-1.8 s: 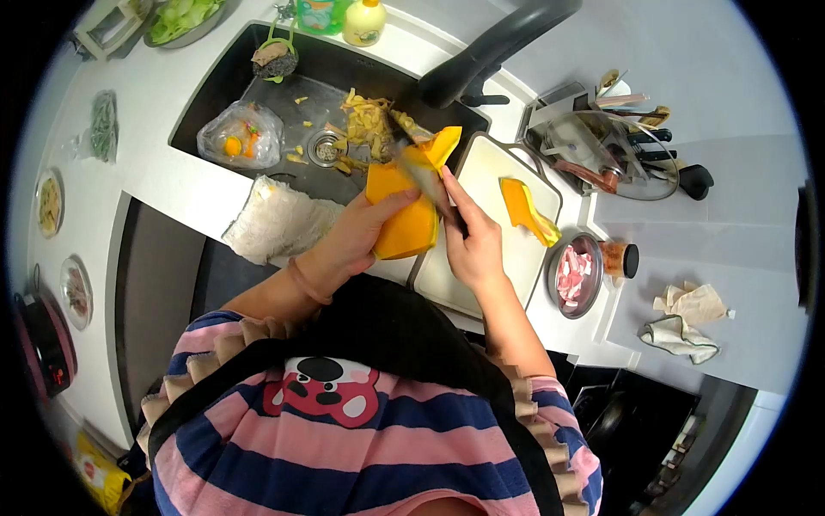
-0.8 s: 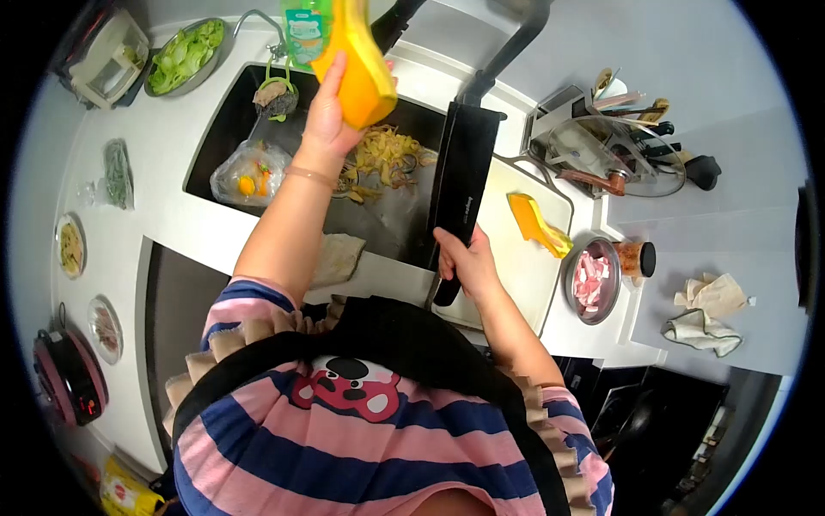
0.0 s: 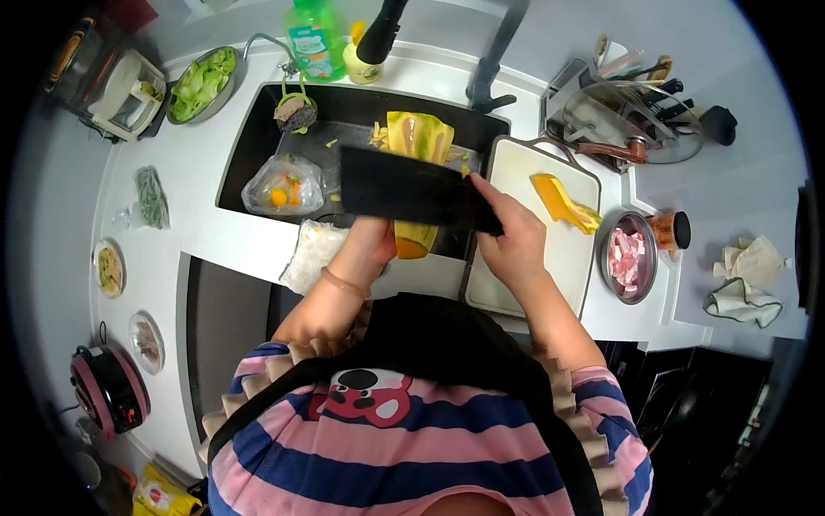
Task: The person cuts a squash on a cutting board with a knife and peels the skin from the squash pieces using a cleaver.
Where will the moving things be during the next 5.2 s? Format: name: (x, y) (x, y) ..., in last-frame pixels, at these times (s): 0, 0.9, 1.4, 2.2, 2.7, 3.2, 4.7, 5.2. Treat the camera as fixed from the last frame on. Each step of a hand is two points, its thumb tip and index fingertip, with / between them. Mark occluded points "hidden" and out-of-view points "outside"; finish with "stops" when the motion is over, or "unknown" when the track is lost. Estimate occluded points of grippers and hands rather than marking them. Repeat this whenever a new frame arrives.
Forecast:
large peeled squash piece: (418, 168) (380, 189) (392, 190) (411, 186) (413, 174) (420, 168) (352, 152) (356, 152)
black cleaver: (415, 192) (493, 141) (507, 139) (503, 85) (507, 70) (510, 64) (486, 61) (490, 74)
left hand: (393, 179)/(417, 174) (351, 179)/(408, 167) (370, 188)/(412, 173) (400, 184)/(430, 168) (399, 167)/(430, 158) (414, 160)/(446, 157) (334, 138)/(360, 126) (339, 143)/(365, 132)
right hand: (484, 224)/(481, 179) (487, 187)/(487, 215) (466, 178)/(473, 182) (472, 130)/(479, 151) (474, 120)/(480, 145) (470, 115)/(472, 145) (438, 119)/(453, 119) (429, 123)/(441, 120)

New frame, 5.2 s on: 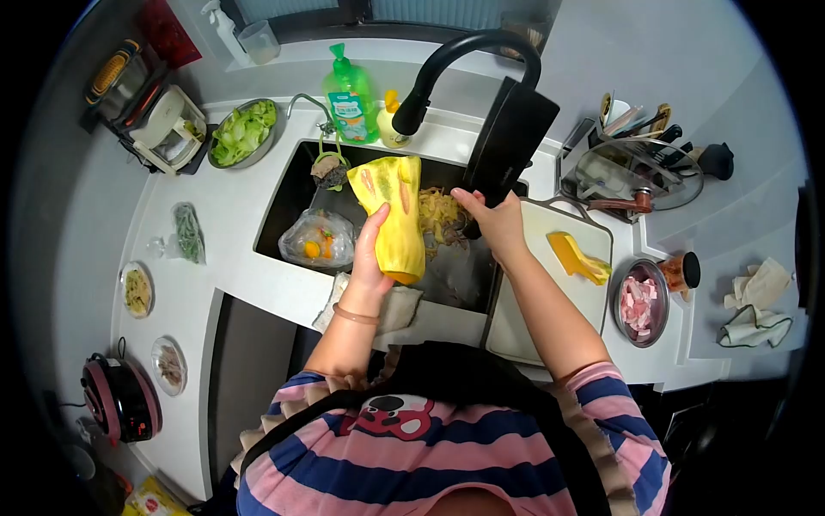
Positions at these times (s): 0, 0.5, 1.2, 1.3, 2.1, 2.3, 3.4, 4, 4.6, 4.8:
large peeled squash piece: (394, 215) (417, 218) (432, 227) (431, 231) (439, 234) (446, 235) (440, 237) (447, 237) (450, 226) (446, 230)
black cleaver: (508, 147) (486, 151) (497, 144) (496, 145) (531, 152) (550, 161) (525, 150) (520, 151) (514, 140) (507, 142)
left hand: (381, 207)/(402, 198) (401, 211)/(430, 202) (422, 223)/(449, 212) (420, 224)/(445, 211) (427, 236)/(457, 216) (431, 232)/(465, 217) (423, 233)/(455, 216) (443, 227)/(469, 221) (449, 224)/(466, 203) (444, 230)/(457, 205)
right hand: (457, 192)/(467, 189) (465, 188)/(467, 193) (466, 195)/(469, 196) (469, 198)/(473, 201) (487, 210)/(487, 210) (492, 216)/(496, 212) (492, 205)/(493, 209) (473, 223)/(481, 212) (485, 197)/(488, 192) (485, 204)/(491, 201)

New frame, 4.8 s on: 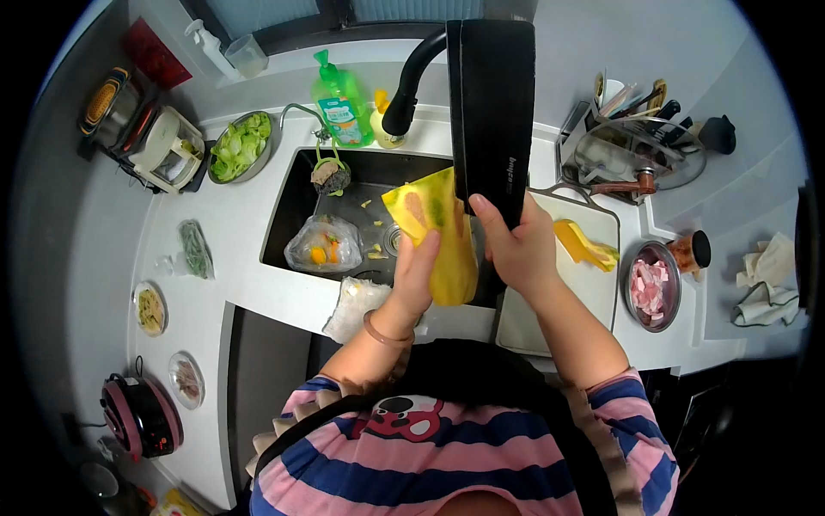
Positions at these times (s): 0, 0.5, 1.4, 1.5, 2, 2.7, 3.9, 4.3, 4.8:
large peeled squash piece: (438, 230) (414, 216) hidden hidden hidden hidden (435, 245) (427, 228) (423, 231)
black cleaver: (492, 134) (462, 157) (390, 324) (392, 329) (388, 339) (398, 337) (501, 164) (487, 158) (454, 157)
left hand: (435, 230)/(449, 203) (412, 215)/(421, 193) unknown
right hand: (474, 200)/(482, 197) (469, 219)/(466, 213) (468, 288)/(453, 251) (471, 292)/(455, 253) (465, 299)/(455, 263) (452, 283)/(447, 223) (467, 221)/(473, 243) (477, 215)/(476, 214) (464, 226)/(468, 213)

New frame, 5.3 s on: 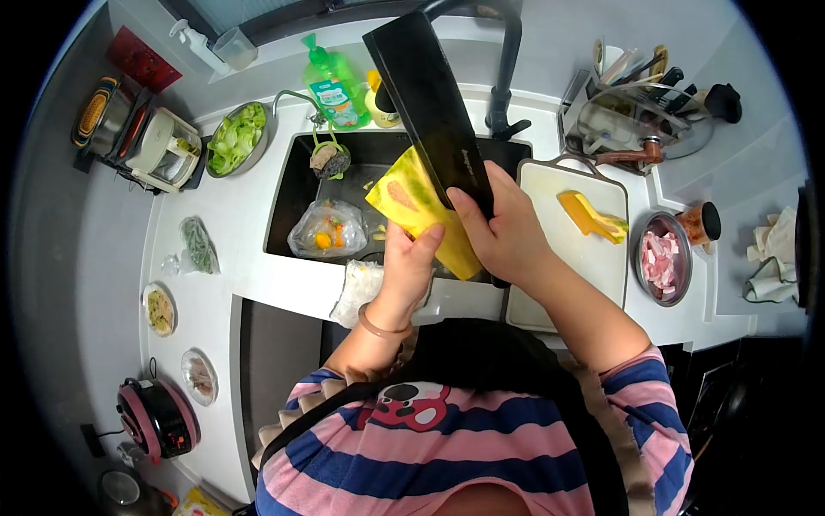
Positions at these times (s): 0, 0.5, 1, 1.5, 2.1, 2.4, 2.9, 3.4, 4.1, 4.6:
black cleaver: (434, 126) (413, 137) (456, 114) (461, 132) (478, 146) (480, 154) (501, 159) (499, 159) (501, 156) (500, 170)
left hand: (445, 224)/(424, 184) (443, 220)/(423, 184) (426, 211)/(431, 188) (392, 206)/(421, 188) (395, 207)/(428, 179) (402, 221)/(423, 191) (406, 229)/(424, 189) (416, 230)/(429, 189) (432, 238)/(444, 194) (453, 242)/(428, 195)
right hand: (457, 197)/(461, 183) (446, 202)/(452, 194) (465, 173)/(468, 171) (456, 169)/(454, 179) (469, 179)/(462, 180) (475, 179)/(466, 174) (489, 184)/(478, 180) (485, 189)/(476, 184) (487, 188)/(477, 185) (493, 187)/(480, 191)

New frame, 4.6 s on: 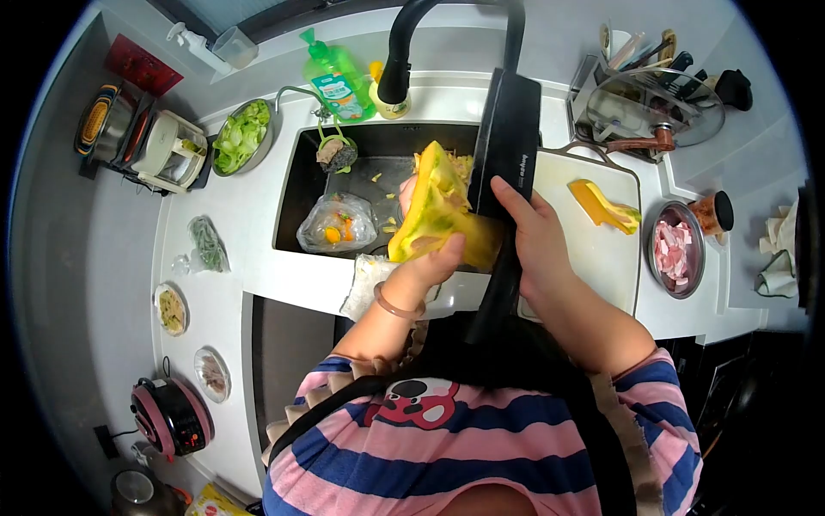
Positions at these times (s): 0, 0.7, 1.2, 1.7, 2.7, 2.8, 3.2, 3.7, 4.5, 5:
large peeled squash piece: (442, 214) (428, 204) (445, 209) (454, 216) (462, 213) (460, 209) (452, 195) (416, 201) stops
black cleaver: (507, 161) (520, 134) (510, 138) (512, 139) (523, 136) (521, 140) (507, 143) (433, 116) (399, 139) (391, 135)
left hand: (460, 236)/(435, 188) (402, 188)/(445, 179) (416, 193)/(462, 179) (438, 208)/(477, 198) (466, 221)/(475, 193) (464, 221)/(466, 192) (454, 209)/(442, 177) (403, 196)/(428, 180) (433, 204)/(434, 180) (436, 203)/(432, 174)
right hand: (500, 179)/(486, 183) (510, 170)/(503, 179) (499, 173)/(497, 188) (498, 178)/(497, 186) (481, 197)/(485, 193) (480, 197)/(484, 193) (475, 193)/(482, 193) (449, 178)/(455, 178) (444, 191)/(444, 178) (443, 181)/(437, 164)

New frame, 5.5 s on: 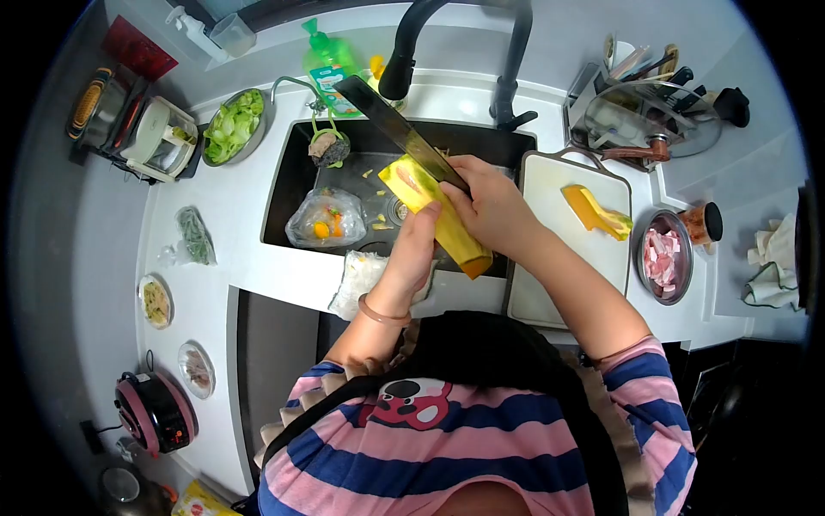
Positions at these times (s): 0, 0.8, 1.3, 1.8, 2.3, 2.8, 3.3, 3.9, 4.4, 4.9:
large peeled squash piece: (436, 212) (406, 206) (425, 201) (431, 196) (426, 198) (428, 203) (435, 201) (437, 202) (429, 209) (438, 218)
black cleaver: (404, 137) (451, 114) (423, 105) (416, 109) (428, 109) (440, 100) (442, 101) (435, 119) (470, 111) (470, 112)
left hand: (432, 203)/(449, 190) (388, 193)/(417, 181) (425, 199)/(433, 178) (445, 201)/(442, 171) (425, 200)/(429, 177) (421, 201)/(440, 188) (432, 203)/(444, 181) (444, 207)/(444, 177) (420, 199)/(442, 190) (436, 215)/(443, 186)
right hand: (447, 187)/(446, 175) (468, 169)/(464, 165) (446, 167)/(449, 159) (448, 168)/(448, 149) (464, 161)/(459, 150) (451, 164)/(459, 164) (454, 168)/(463, 166) (453, 180)/(454, 159) (477, 157)/(479, 150) (467, 160)/(467, 157)

